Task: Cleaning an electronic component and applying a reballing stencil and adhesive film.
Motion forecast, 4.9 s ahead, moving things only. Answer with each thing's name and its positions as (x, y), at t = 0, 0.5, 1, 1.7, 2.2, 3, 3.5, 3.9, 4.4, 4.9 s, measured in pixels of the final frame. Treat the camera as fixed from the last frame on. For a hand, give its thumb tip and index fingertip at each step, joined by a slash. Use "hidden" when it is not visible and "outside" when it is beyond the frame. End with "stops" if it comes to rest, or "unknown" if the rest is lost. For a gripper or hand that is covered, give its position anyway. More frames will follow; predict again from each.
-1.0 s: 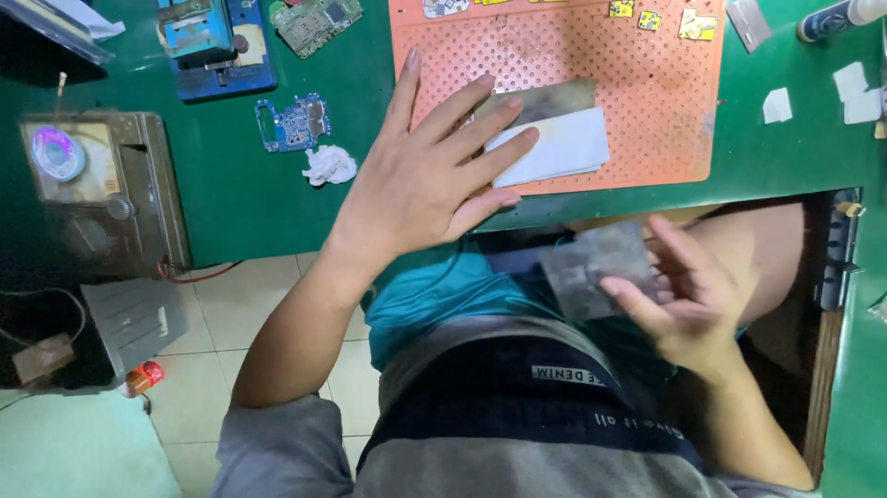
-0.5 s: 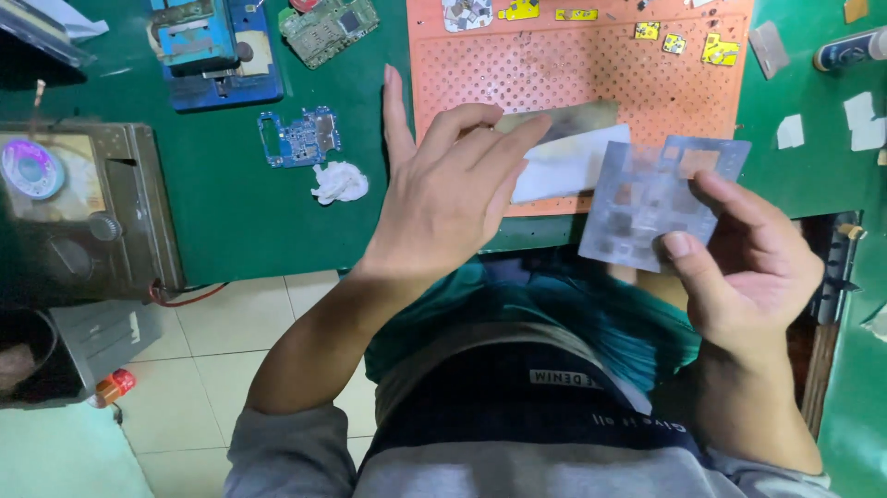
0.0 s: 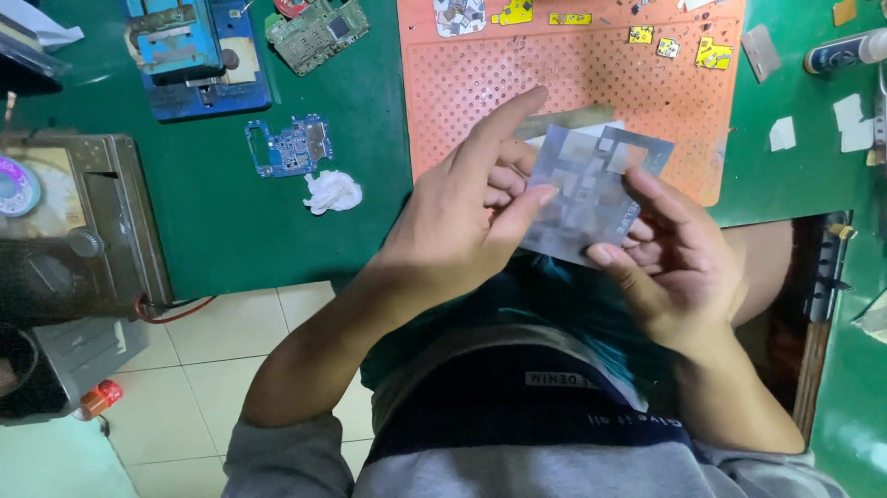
metal reballing stencil: (593, 194) (573, 156) (564, 147) (598, 173) (724, 243) stops
small solder paste jar: hidden hidden hidden hidden hidden outside outside (884, 222) outside outside
white jar lid: hidden hidden hidden hidden hidden hidden (886, 296) (845, 233) outside outside
small dark bottle with white nozzle: (843, 54) (843, 54) (843, 54) (843, 54) (843, 54) (843, 54) (852, 51) outside outside outside
left hand: (546, 195)/(541, 96) (538, 161)/(545, 111) (547, 195)/(547, 162) (586, 248)/(565, 182) (822, 59)/outside outside outside (869, 241)/outside outside outside
right hand: (599, 260)/(642, 180) (570, 223)/(585, 179) (559, 245)/(571, 174) (874, 161)/outside outside outside (876, 86)/outside outside outside outside

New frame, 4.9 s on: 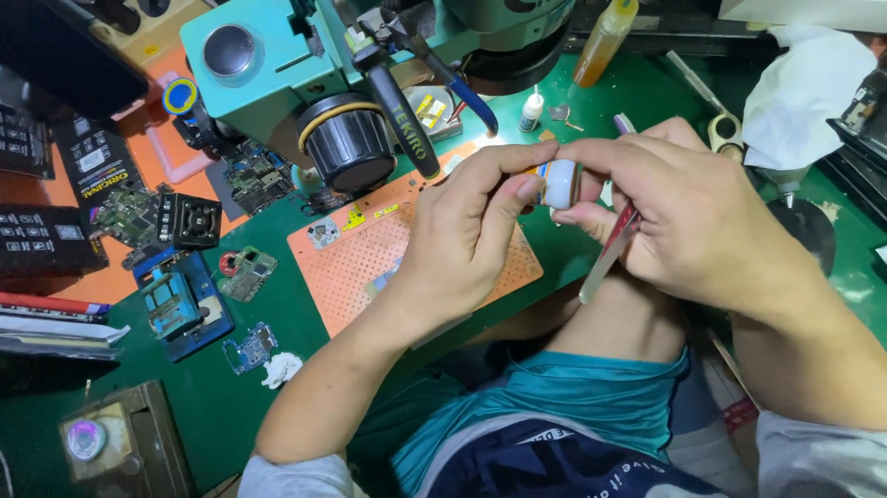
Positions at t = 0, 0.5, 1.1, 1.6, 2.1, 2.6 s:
small solder paste jar: (546, 183) (533, 200) (523, 226) (523, 220) (554, 255) (535, 243)
white jar lid: (565, 184) (555, 200) (553, 221) (590, 204) (573, 166) (580, 166)
red-handled metal spatula: (614, 249) (643, 265) (651, 290) (684, 272) (572, 163) (654, 110)
left hand: (527, 181)/(549, 151) (524, 180)/(536, 161) (523, 176)/(486, 266) (506, 164)/(509, 248) (543, 293)/(572, 222) (563, 282)/(528, 221)
right hand: (561, 217)/(559, 159) (560, 218)/(552, 179) (562, 234)/(546, 209) (584, 216)/(588, 185) (579, 185)/(567, 157) (636, 133)/(640, 132)

